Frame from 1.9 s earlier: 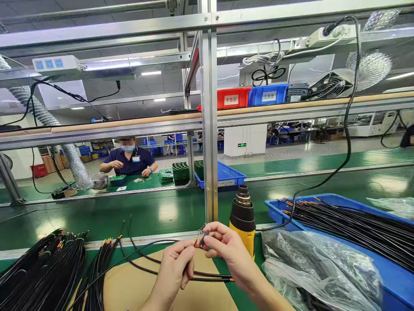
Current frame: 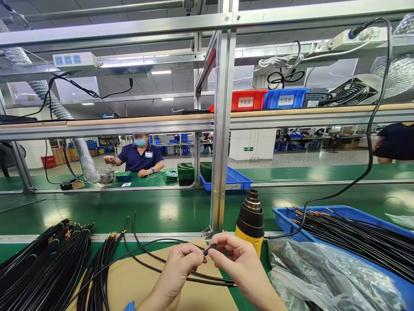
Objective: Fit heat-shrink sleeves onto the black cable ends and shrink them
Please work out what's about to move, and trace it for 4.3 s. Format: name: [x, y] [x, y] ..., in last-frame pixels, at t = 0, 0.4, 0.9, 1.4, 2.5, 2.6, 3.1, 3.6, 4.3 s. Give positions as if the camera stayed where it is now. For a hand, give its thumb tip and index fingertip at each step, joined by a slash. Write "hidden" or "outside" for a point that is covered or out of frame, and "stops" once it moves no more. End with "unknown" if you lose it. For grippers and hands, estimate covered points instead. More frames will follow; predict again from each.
black cable with coloured wire ends: [196, 257] [196, 262] [192, 261] [196, 261] [186, 252] [185, 254] [186, 255] [185, 254] [184, 243]
short black heat-shrink sleeve: [209, 249] [209, 253] [209, 250] [203, 256] [199, 246] [199, 246] [203, 247] [205, 245] [207, 238]
left hand: [202, 257]/[206, 265] [203, 259]/[207, 266] [206, 253]/[210, 246] [210, 261]/[207, 234] [199, 251]/[195, 251] [198, 250]/[198, 255] [199, 252]/[203, 258] [199, 250]/[200, 258] [198, 242]/[196, 242]
right hand: [208, 250]/[210, 249] [208, 253]/[208, 252] [211, 247]/[211, 245] [205, 249]/[209, 257] [206, 242]/[203, 242] [204, 244]/[203, 246] [202, 249]/[201, 249] [203, 246]/[202, 249] [216, 236]/[213, 232]

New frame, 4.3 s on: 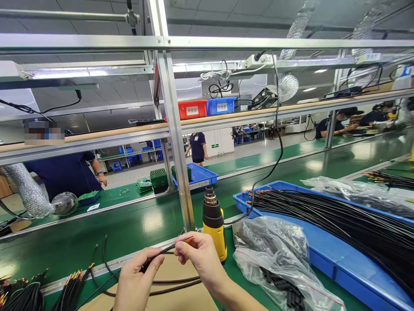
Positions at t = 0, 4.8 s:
black cable with coloured wire ends: [149, 262] [172, 211]
short black heat-shrink sleeve: [169, 248] [198, 186]
left hand: [163, 254]/[163, 254] [192, 187]/[193, 193]
right hand: [176, 244]/[176, 240] [227, 296]/[219, 294]

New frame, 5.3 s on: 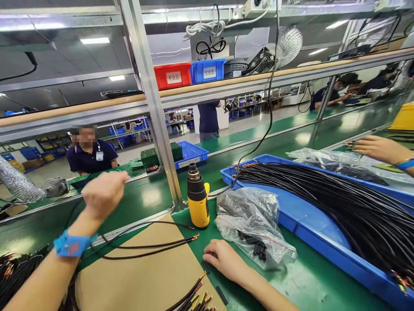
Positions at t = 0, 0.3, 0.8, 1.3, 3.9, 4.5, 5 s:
black cable with coloured wire ends: [87, 216] [120, 287] [122, 287] [122, 287] [122, 287] [122, 287] hidden
short black heat-shrink sleeve: [134, 178] [179, 241] [182, 243] [182, 243] hidden hidden hidden
black cable with coloured wire ends: hidden hidden [191, 300] [175, 268] [168, 248] [156, 244] [155, 243]
short black heat-shrink sleeve: hidden [211, 260] [210, 247] [202, 244] [176, 240] [165, 234] [168, 231]
left hand: [132, 185]/[133, 183] [175, 242]/[176, 246] [186, 305]/[186, 303] [193, 254]/[195, 265] [177, 240]/[178, 224] [166, 234]/[172, 242] [168, 233]/[172, 241]
right hand: [207, 256]/[206, 260] [213, 265]/[207, 266] [206, 242]/[204, 242] [202, 236]/[203, 241] [174, 236]/[181, 238] [165, 230]/[170, 231] [165, 237]/[166, 234]

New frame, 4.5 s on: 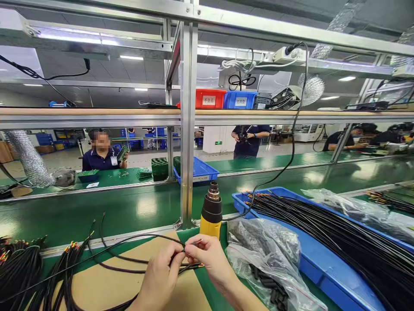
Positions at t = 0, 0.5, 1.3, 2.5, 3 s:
left hand: [183, 250]/[188, 262] [186, 250]/[188, 260] [188, 252]/[186, 237] [186, 253]/[185, 236] [183, 257]/[181, 254]
right hand: [185, 246]/[187, 248] [184, 254]/[184, 251] [186, 259]/[183, 256] [185, 256]/[185, 256] [192, 246]/[191, 249]

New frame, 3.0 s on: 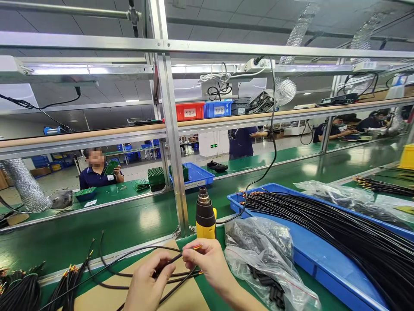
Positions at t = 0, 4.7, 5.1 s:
black cable with coloured wire ends: [160, 269] [159, 202] outside
short black heat-shrink sleeve: [178, 257] [182, 184] [193, 269]
left hand: [176, 264]/[175, 262] [170, 190]/[170, 192] [179, 272]/[181, 272]

